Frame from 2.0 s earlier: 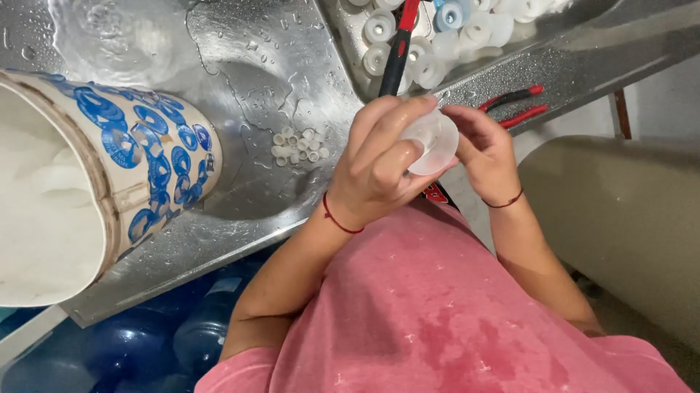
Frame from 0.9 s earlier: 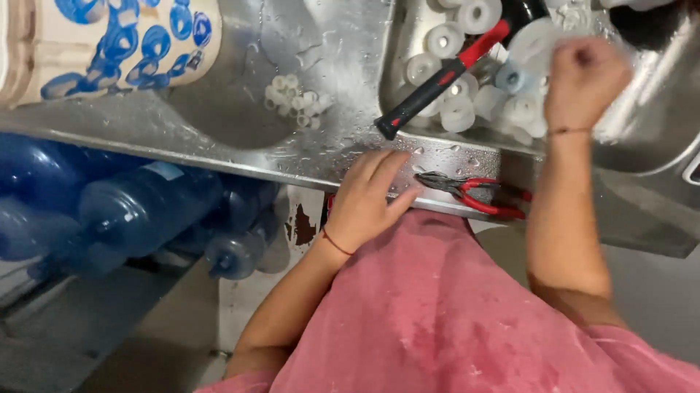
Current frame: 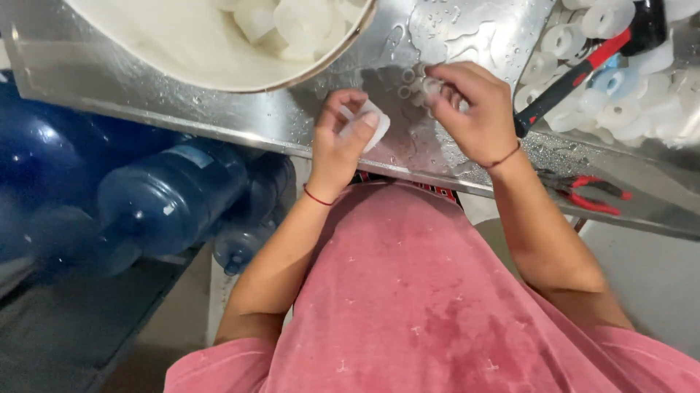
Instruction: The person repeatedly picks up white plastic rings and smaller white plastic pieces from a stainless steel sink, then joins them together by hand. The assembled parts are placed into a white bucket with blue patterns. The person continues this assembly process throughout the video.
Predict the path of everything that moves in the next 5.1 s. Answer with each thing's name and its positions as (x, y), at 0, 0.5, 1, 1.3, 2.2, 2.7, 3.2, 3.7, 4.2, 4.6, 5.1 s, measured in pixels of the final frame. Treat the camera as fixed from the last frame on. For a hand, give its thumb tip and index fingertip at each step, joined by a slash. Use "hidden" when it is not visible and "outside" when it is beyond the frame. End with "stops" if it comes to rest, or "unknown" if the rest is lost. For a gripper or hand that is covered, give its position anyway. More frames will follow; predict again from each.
white plastic cap: (367, 124) (475, 130) (511, 161) (580, 147) outside hidden hidden hidden hidden hidden hidden
white plastic cap: hidden hidden hidden hidden outside (565, 130) (441, 131) (342, 132) (373, 99) (453, 114) (443, 128)
left hand: (375, 117)/(366, 100) (496, 117)/(480, 127) (524, 146)/(507, 162) (618, 157)/(573, 162) outside (427, 153)/(385, 174) (527, 173)/(516, 157) (384, 149)/(358, 113) (362, 83)/(372, 88) (498, 92)/(493, 118) (495, 115)/(487, 134)
right hand: (434, 96)/(428, 73) (470, 152)/(488, 151) (514, 163)/(536, 138) (563, 155)/(566, 159) (667, 179)/(669, 159) (684, 87)/(683, 95) (688, 56)/(681, 55) (406, 86)/(417, 63) (429, 86)/(425, 75) (483, 138)/(528, 109) (479, 146)/(502, 109)

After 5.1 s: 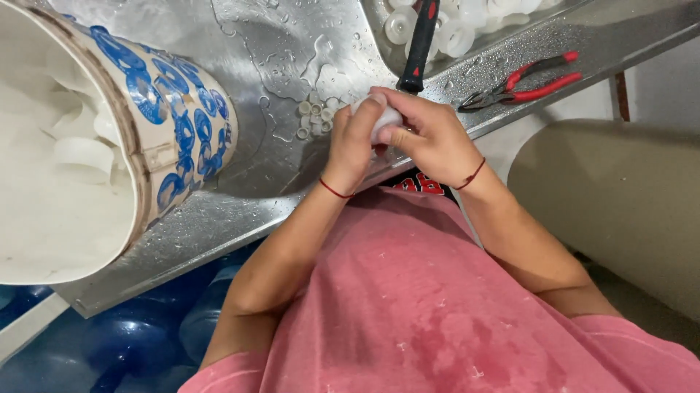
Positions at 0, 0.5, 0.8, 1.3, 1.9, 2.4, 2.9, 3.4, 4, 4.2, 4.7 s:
white plastic cap: (383, 120) (373, 101) (439, 113) (386, 150) hidden hidden hidden hidden hidden hidden hidden
small white plastic plug: hidden hidden hidden hidden hidden hidden hidden hidden (582, 8) (645, 14) outside
left hand: (378, 99)/(389, 114) (378, 90)/(384, 114) (481, 133)/(452, 98) (432, 187)/(339, 220) (255, 217)/(154, 234) (519, 118)/(481, 100) (470, 70)/(453, 66) (378, 141)/(365, 132) outside outside outside
right hand: (378, 133)/(374, 93) (391, 114)/(376, 87) (463, 110)/(483, 61) (456, 125)/(449, 107) (512, 36)/(503, 23) outside outside (332, 87)/(322, 83) (581, 16)/outside (646, 21)/(643, 7) outside

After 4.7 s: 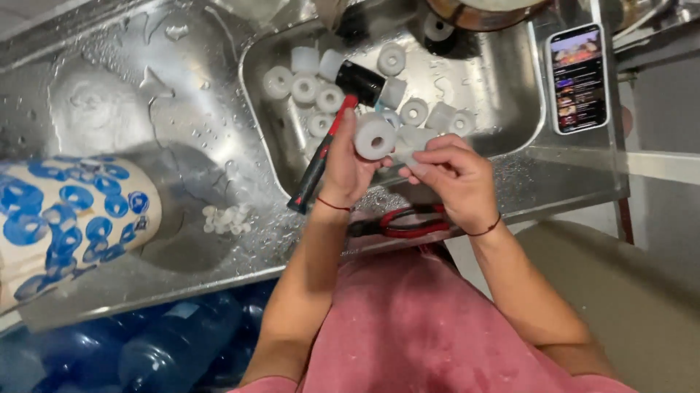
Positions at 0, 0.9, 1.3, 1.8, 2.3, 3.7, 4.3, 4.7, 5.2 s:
white plastic cap: (374, 138) (217, 252) (76, 351) outside hidden hidden hidden hidden hidden
white plastic cap: (463, 123) (463, 123) (463, 123) (463, 123) hidden (260, 251) (309, 205) (315, 216) (301, 221)
left hand: (354, 116)/(377, 120) (213, 245)/(235, 246) (126, 336)/(48, 355) outside (213, 335)/(220, 295) (177, 285)/(173, 275) (207, 227)/(230, 236) (231, 237)/(252, 247) (154, 256)/(190, 266)
right hand: (409, 171)/(413, 157) (227, 255)/(219, 232) (284, 259)/(282, 243) (299, 261)/(300, 245) (408, 146)/(410, 130) (203, 231)/(196, 224) (193, 267)/(200, 240) (207, 268)/(203, 248) (217, 275)/(216, 252)

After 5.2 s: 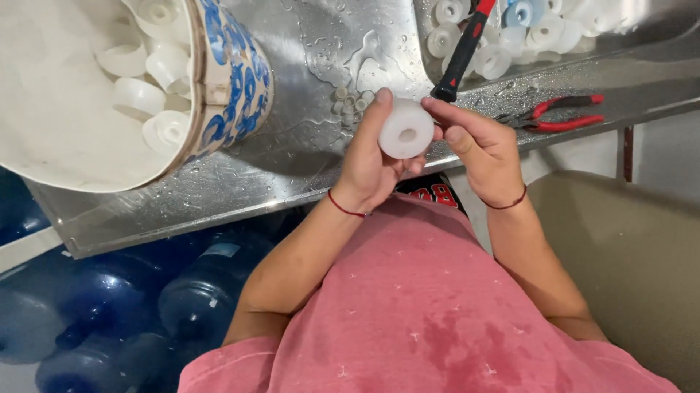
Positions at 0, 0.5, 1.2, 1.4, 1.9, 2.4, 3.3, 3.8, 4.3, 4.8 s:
white plastic cap: (406, 129) (425, 138) hidden hidden hidden hidden hidden hidden hidden hidden
white plastic cap: (586, 8) (586, 8) (586, 8) (579, 10) (485, 89) (302, 181) (377, 105) (419, 106) (435, 94) hidden
left hand: (387, 94)/(418, 115) (452, 130)/(403, 155) (407, 84)/(344, 73) (503, 101)/(477, 82) (519, 92)/(494, 44) (296, 180)/(288, 170) (366, 79)/(389, 103) (440, 119)/(422, 93) (472, 121)/(417, 61) (219, 73)/(175, 64)
right hand: (446, 127)/(434, 105) (489, 118)/(476, 109) (603, 22)/(609, 5) (570, 20)/outside (495, 58)/(493, 77) (339, 99)/(337, 91) (372, 118)/(380, 71) (429, 120)/(433, 74) (485, 122)/(485, 100) (617, 28)/(627, 9)

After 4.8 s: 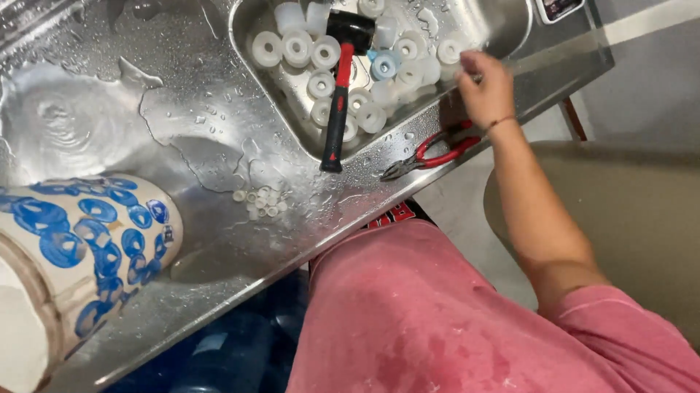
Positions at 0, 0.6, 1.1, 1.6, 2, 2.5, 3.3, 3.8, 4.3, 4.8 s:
white plastic cap: (450, 51) (350, 156) (217, 312) (229, 258) (268, 243) (328, 241) (295, 245) (244, 272) hidden hidden
left hand: (40, 326)/(3, 332) (363, 180)/(316, 159) (225, 294)/(219, 288) (222, 235)/(244, 231) (266, 213)/(292, 223) (338, 263)/(295, 251) (284, 235)/(317, 236) (267, 275)/(250, 250) (104, 354)/(102, 380) (353, 177)/(295, 158)
right hand: (456, 72)/(458, 54) (370, 136)/(358, 130) (254, 216)/(247, 216) (237, 267)/(231, 249) (259, 250)/(248, 228) (332, 226)/(330, 201) (316, 249)/(307, 218) (305, 245)/(287, 214) (410, 42)/(420, 31) (336, 142)/(324, 142)

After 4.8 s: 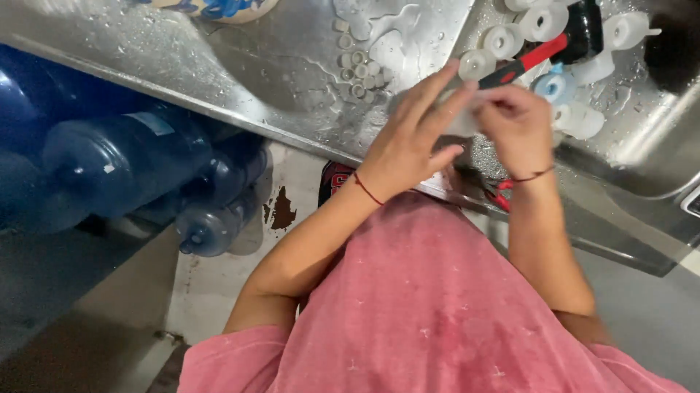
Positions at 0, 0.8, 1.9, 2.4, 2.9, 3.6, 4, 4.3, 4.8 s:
white plastic cap: (464, 111) (303, 72) (348, 93) (156, 14) hidden hidden hidden hidden hidden
white plastic cap: (581, 120) (581, 120) (581, 120) (581, 120) (581, 120) (434, 136) (253, 123) (281, 99) (385, 96)
left hand: (461, 150)/(471, 86) (289, 39)/(313, 40) (358, 86)/(351, 92) (216, 59)/outside (238, 84)/(179, 57) (469, 152)/(466, 95) (274, 120)/(227, 88) (241, 68)/(251, 74) (390, 58)/(385, 86)
right hand: (480, 108)/(473, 97) (347, 69)/(349, 53) (346, 98)/(359, 69) (447, 164)/(455, 148) (584, 140)/(602, 132) (469, 130)/(461, 106) (340, 63)/(351, 43) (338, 55)/(331, 37) (364, 116)/(436, 77)

